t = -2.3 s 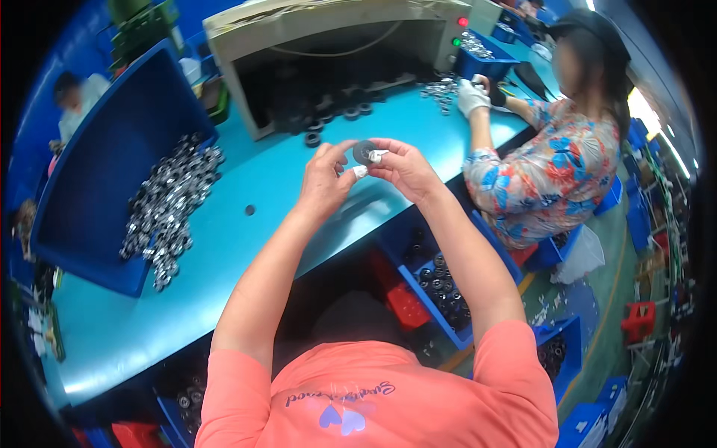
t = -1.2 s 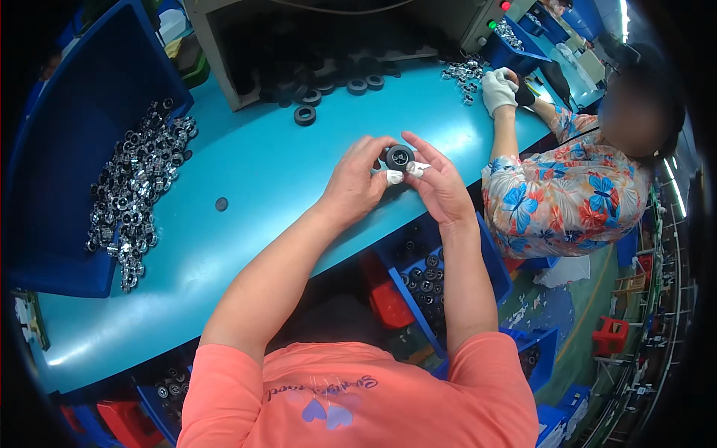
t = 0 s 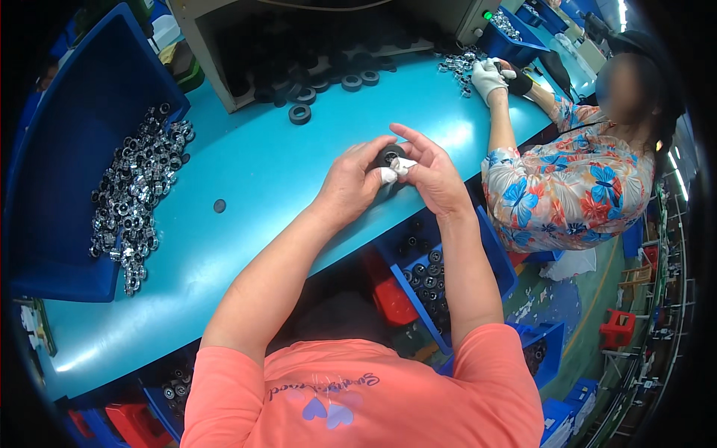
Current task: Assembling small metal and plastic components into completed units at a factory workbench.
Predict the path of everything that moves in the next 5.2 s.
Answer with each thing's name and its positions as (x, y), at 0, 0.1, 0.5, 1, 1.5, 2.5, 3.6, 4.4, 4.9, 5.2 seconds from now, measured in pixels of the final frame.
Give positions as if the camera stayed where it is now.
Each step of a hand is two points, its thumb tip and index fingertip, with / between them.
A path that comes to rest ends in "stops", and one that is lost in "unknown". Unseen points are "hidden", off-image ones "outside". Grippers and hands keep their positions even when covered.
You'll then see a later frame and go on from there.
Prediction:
black toy wheel with chrome hub: (391, 157) (389, 154) (386, 156) (390, 159) (385, 151) (385, 152) (371, 156) stops
left hand: (387, 172)/(394, 140) (388, 170)/(391, 138) (391, 172)/(392, 140) (393, 174)/(395, 143) (388, 169)/(387, 136) (385, 171)/(388, 140) (370, 174)/(368, 141) (362, 166)/(366, 150) (358, 166)/(364, 147) (355, 167)/(363, 152)
right hand: (399, 166)/(392, 130) (402, 165)/(393, 130) (402, 166)/(390, 136) (403, 164)/(389, 137) (399, 166)/(391, 137) (398, 163)/(391, 142) (400, 170)/(398, 141) (393, 158)/(383, 148) (397, 158)/(387, 144) (397, 161)/(390, 150)

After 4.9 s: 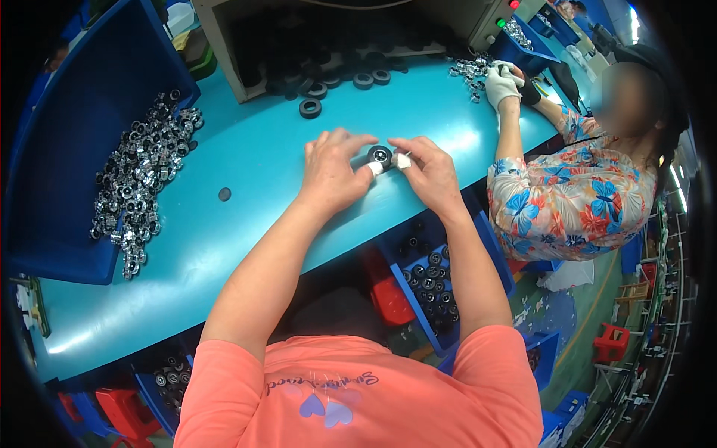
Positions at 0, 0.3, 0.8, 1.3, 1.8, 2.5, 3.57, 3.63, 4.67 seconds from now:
black toy wheel with chrome hub: (380, 157) (381, 159) (381, 159) (380, 158) (382, 157) (377, 151) (432, 126) (436, 125) (441, 124)
left hand: (365, 165)/(372, 147) (361, 166)/(370, 152) (365, 166)/(372, 152) (365, 168)/(377, 149) (364, 167)/(378, 147) (333, 142)/(347, 122) (340, 140)/(349, 124) (340, 140)/(349, 125) unknown
right hand: (404, 159)/(395, 146) (404, 163)/(397, 152) (402, 167)/(394, 159) (400, 165)/(394, 153) (403, 167)/(395, 151) (377, 171)/(385, 140) (452, 129)/(424, 121) (453, 129)/(424, 119) (458, 127)/(428, 120)

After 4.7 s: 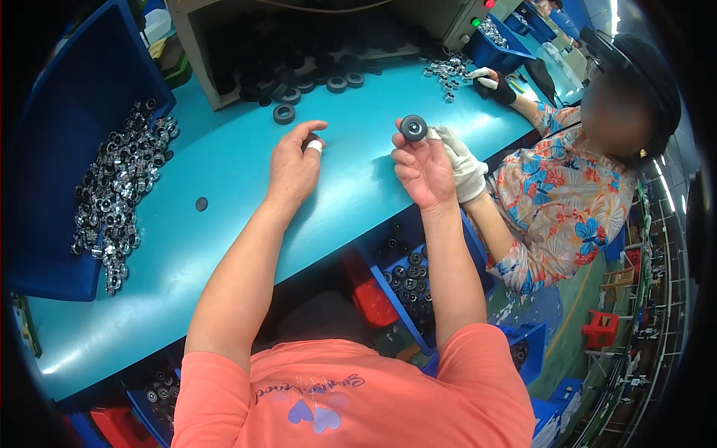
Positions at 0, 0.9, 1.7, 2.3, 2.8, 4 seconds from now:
black toy wheel with chrome hub: (413, 128) (372, 149) (369, 147) (389, 126) stops
right hand: (431, 130)/(401, 124) (396, 161)/(396, 148) (387, 152)/(378, 141) (398, 155)/(391, 145) (367, 202)/(354, 198) (366, 200)/(353, 197)

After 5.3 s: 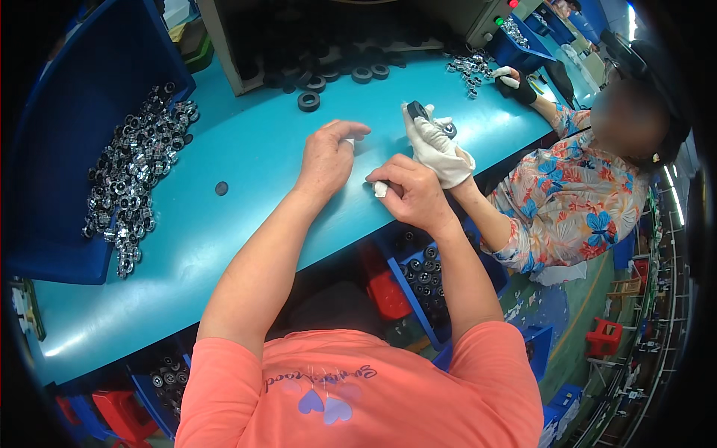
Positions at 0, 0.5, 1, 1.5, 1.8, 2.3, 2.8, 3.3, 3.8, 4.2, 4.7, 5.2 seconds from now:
black toy wheel with chrome hub: (418, 112) (418, 112) (418, 112) (418, 112) (418, 112) (418, 112) (418, 112) (418, 112) (418, 112) (377, 138) (379, 138) (378, 152)
left hand: (346, 142)/(365, 132) (345, 143)/(364, 133) (345, 143)/(364, 133) (344, 144)/(365, 133) (345, 142)/(364, 133) (344, 144)/(365, 132) (343, 144)/(365, 131) (344, 142)/(363, 131) (332, 133)/(349, 120) (326, 129)/(343, 116) (324, 135)/(342, 118) (322, 129)/(338, 112)
right hand: (386, 188)/(375, 181) (386, 188)/(375, 182) (387, 187)/(375, 181) (388, 186)/(377, 179) (437, 160)/(434, 140) (364, 207)/(354, 198) (355, 201)/(351, 193) (358, 199)/(350, 191) (359, 198)/(350, 188) (384, 151)/(384, 126) (387, 143)/(382, 126) (391, 179)/(394, 138)

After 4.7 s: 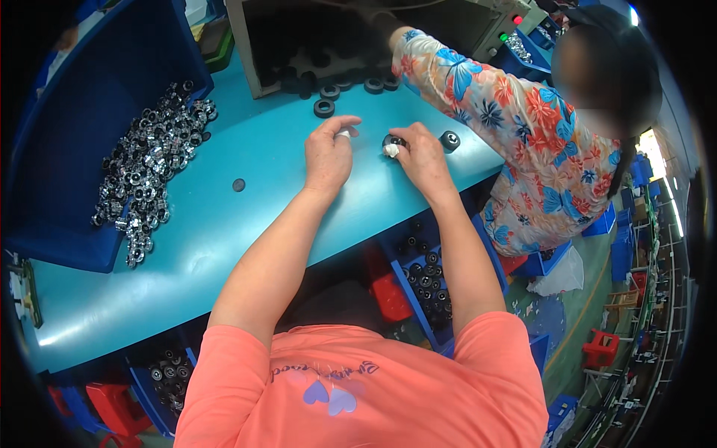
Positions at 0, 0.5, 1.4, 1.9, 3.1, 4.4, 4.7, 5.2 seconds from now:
black toy wheel with chrome hub: (393, 144) (390, 158) (390, 158) (390, 158) hidden (394, 159) (399, 146) (369, 151)
bunch of black rubber tires: hidden hidden hidden (320, 72) (285, 78) (293, 122) stops
left hand: (341, 140)/(358, 124) (339, 134)/(355, 119) (285, 186)/(303, 178) (291, 188)/(305, 174) (290, 185)/(303, 174) (250, 155)/(253, 138) (249, 154)/(251, 136) (260, 156)/(264, 141)
right hand: (400, 150)/(395, 134) (402, 184)/(407, 146) (360, 158)/(360, 134) (314, 49)/(332, 33) (274, 65)/(281, 58) (387, 169)/(399, 141) (410, 146)/(390, 132) (387, 151)/(355, 139)

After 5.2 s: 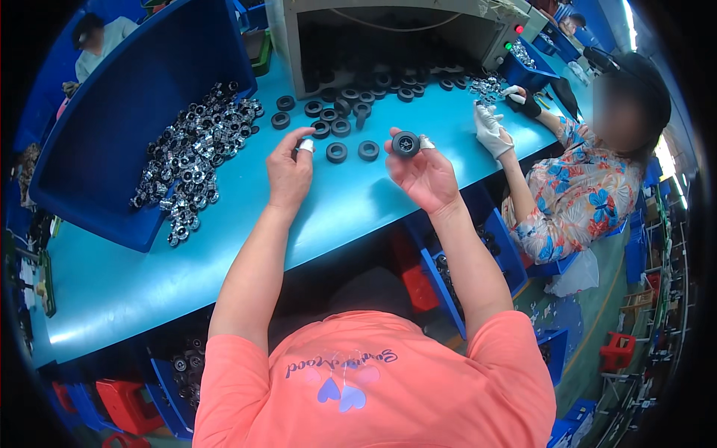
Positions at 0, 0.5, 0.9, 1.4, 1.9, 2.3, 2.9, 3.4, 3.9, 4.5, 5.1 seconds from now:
black toy wheel with chrome hub: (406, 143) (449, 115) (456, 118) (433, 115) (294, 171) (255, 299) (284, 344) (288, 343) stops
left hand: (311, 145)/(315, 132) (314, 146)/(319, 133) (314, 146)/(320, 133) (316, 146)/(320, 132) (307, 194)/(288, 158) (272, 309)/(246, 288) (297, 350)/(276, 334) (299, 350)/(285, 334) (305, 344)/(292, 325) (301, 342)/(285, 322) (302, 342)/(285, 327)
right hand: (421, 141)/(394, 132) (456, 122)/(446, 111) (462, 125)/(455, 116) (440, 123)/(432, 115) (313, 166)/(295, 155) (272, 289)/(260, 290) (293, 335)/(290, 338) (295, 334)/(289, 339) (299, 329)/(297, 337) (301, 319)/(300, 329) (302, 341)/(295, 337)

